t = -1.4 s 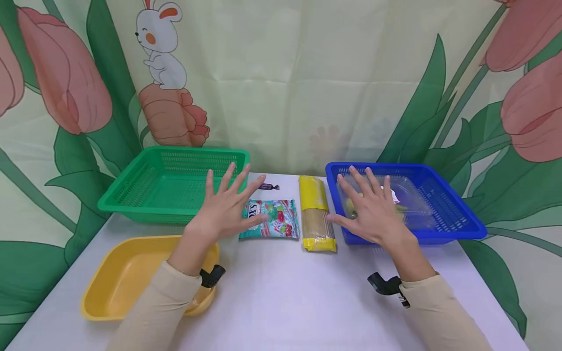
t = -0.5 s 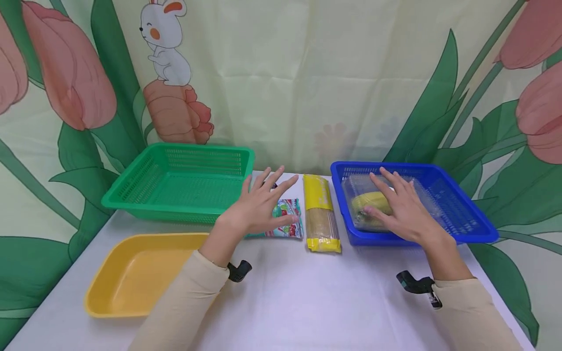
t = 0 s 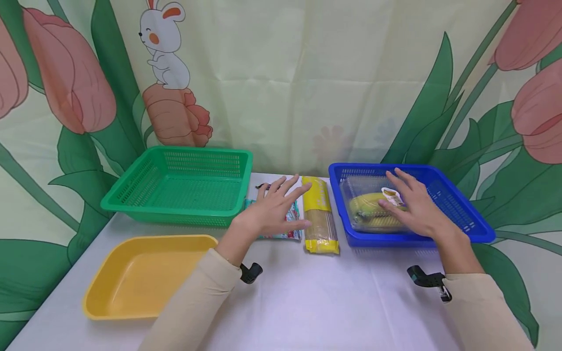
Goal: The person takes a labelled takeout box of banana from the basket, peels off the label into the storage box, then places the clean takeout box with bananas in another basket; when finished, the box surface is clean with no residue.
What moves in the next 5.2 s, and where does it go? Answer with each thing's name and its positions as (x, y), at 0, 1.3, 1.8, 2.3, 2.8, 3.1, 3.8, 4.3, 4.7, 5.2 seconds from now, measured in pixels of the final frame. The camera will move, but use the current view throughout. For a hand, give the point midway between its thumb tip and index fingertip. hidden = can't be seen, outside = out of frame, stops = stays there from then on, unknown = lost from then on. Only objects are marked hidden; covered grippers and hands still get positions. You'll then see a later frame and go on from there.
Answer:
clear plastic takeout box of bananas: (388, 203) (388, 203) (388, 203) (387, 202) (388, 201) (390, 200) (396, 194) (403, 182) (393, 182) (363, 192)
white banana sticker label: (393, 197) (393, 197) (393, 197) (390, 195) (390, 196) (390, 196) (399, 189) (408, 177) (399, 174) (368, 182)
left hand: (314, 204) (356, 212) (354, 208) (352, 213) (351, 216) (351, 215) (350, 215) (338, 215) (324, 201) (310, 191)
right hand: (388, 188) (418, 184) (420, 187) (424, 187) (426, 187) (427, 186) (439, 181) (450, 170) (445, 164) (413, 169)

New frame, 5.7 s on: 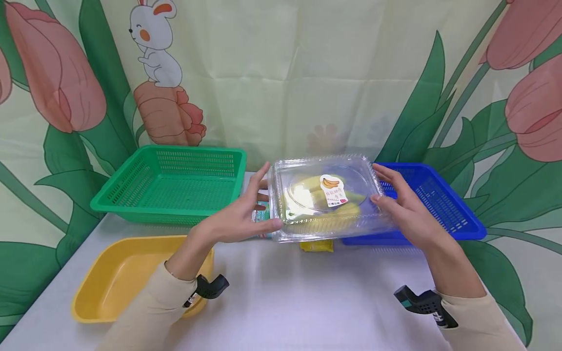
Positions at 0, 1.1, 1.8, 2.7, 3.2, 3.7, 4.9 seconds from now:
clear plastic takeout box of bananas: (328, 198) (290, 243) (285, 263) (283, 273) stops
white banana sticker label: (334, 190) (292, 236) (291, 255) (285, 267) stops
left hand: (280, 192) (241, 238) (243, 255) (244, 266) (246, 268) (247, 274) (252, 269)
right hand: (378, 179) (345, 249) (345, 271) (338, 275) (325, 270) (315, 270) (318, 274)

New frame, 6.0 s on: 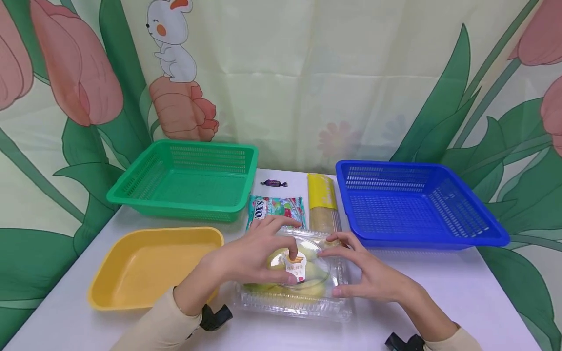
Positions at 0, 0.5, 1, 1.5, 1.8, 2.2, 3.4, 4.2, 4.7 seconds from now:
white banana sticker label: (297, 267) (296, 269) (297, 266) (299, 266) (299, 264) (296, 261) (266, 219) (216, 214) (183, 222)
left hand: (296, 273) (300, 285) (301, 280) (300, 279) (299, 279) (299, 276) (254, 234) (210, 231) (175, 238)

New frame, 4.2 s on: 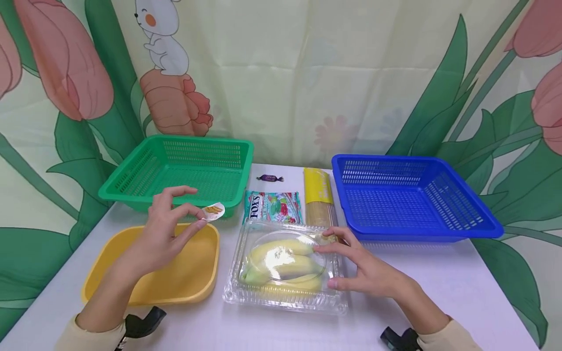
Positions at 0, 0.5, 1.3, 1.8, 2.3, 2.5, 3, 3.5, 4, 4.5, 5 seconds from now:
white banana sticker label: (212, 212) (178, 220) (155, 239) (150, 245) (159, 252) (160, 252) (161, 252) (160, 253) (166, 244) stops
yellow plastic tray: (154, 264) (154, 264) (154, 264) (154, 264) (154, 264) (154, 264) (154, 264) (154, 264) (161, 253) stops
left hand: (205, 228) (169, 236) (148, 251) (145, 255) (155, 264) (158, 267) (161, 268) (164, 262) (172, 251) (172, 250) (169, 247)

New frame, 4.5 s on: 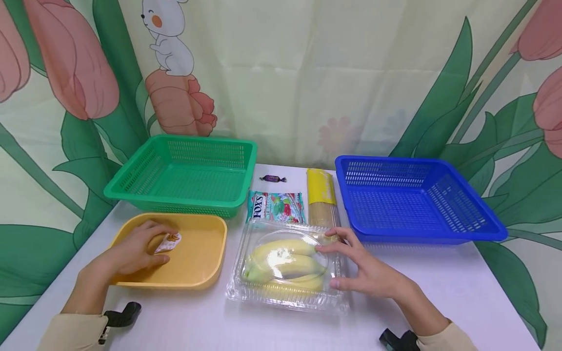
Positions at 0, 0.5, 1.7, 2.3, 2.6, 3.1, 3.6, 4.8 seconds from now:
clear plastic takeout box of bananas: (289, 265) (289, 265) (289, 265) (289, 265) (289, 265) (291, 268) (292, 267) (274, 222)
left hand: (175, 248) (172, 246) (234, 244) (247, 265) (248, 266) (251, 268) (253, 269) (230, 234)
right hand: (327, 268) (327, 267) (328, 267) (332, 269) (336, 270) (337, 276) (336, 276) (321, 234)

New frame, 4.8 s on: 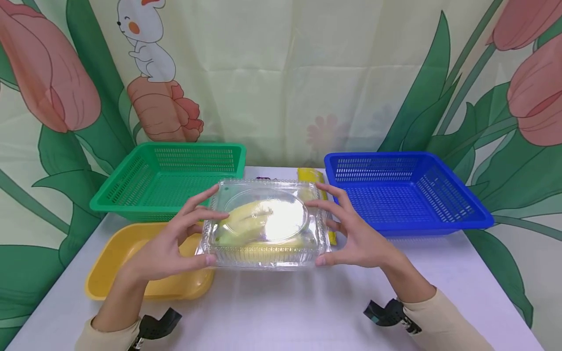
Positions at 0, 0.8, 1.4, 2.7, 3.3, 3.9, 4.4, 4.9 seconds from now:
clear plastic takeout box of bananas: (266, 224) (231, 190) (204, 172) (186, 173) (185, 178) (183, 185) (186, 186) (189, 185)
left hand: (222, 239) (195, 199) (172, 176) (152, 179) (154, 183) (153, 188) (159, 186) (167, 190)
right hand: (313, 233) (277, 194) (247, 177) (221, 171) (222, 174) (220, 185) stops

